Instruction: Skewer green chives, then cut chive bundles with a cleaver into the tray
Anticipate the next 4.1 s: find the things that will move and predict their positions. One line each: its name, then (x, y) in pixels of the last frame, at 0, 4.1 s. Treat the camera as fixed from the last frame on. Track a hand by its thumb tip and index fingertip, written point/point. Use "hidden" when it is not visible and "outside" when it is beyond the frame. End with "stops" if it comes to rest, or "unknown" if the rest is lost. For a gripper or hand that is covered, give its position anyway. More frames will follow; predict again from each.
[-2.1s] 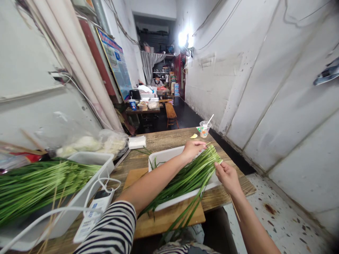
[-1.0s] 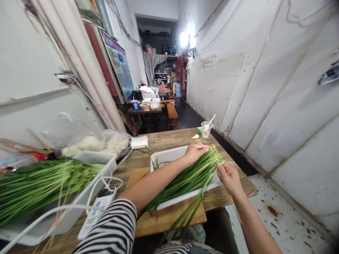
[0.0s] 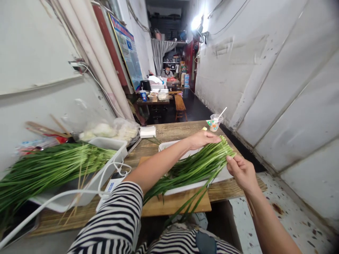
skewered bundle of green chives: (196, 164) (217, 61)
left hand: (223, 139)/(222, 143) (178, 127)/(142, 87)
right hand: (227, 157)/(231, 167) (260, 18)/(255, 58)

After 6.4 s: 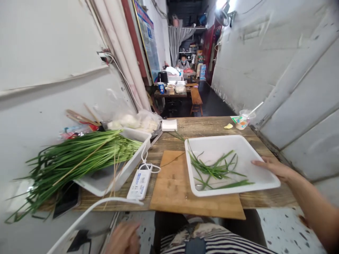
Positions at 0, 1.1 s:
handful of loose chive scraps: (215, 170) (223, 174)
right hand: (254, 161)/(256, 162) (254, 172)/(257, 166)

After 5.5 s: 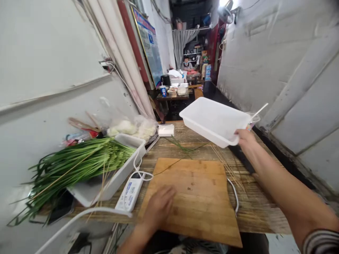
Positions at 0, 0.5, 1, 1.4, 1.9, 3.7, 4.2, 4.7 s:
white plastic tray: (215, 121) (209, 122) (205, 123) (199, 128) stops
few stray chive leaves: (183, 147) (178, 143) (182, 148) (210, 169) (254, 209) hidden hidden hidden
left hand: (169, 194)/(178, 189) (192, 152)/(193, 151) (200, 151)/(203, 153) (217, 180)/(221, 179) (247, 203)/(250, 208) (57, 180)/(52, 162) (108, 152)/(111, 137) (116, 145)/(116, 136)

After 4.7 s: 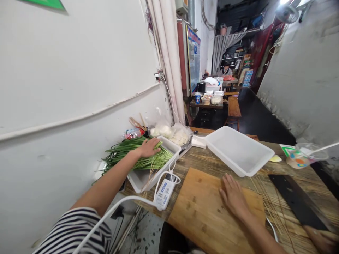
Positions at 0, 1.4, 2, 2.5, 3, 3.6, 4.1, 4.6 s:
skewered bundle of green chives: (137, 152) (140, 145) (160, 143) (230, 137) (215, 199) (212, 189) stops
cleaver with wooden handle: (298, 202) (298, 202) (298, 202) (298, 202) (298, 202) (298, 202) (296, 195) (291, 232)
left hand: (160, 149)/(160, 141) (148, 147)/(147, 126) unknown
right hand: (221, 191)/(221, 180) (141, 137)/(145, 137) unknown

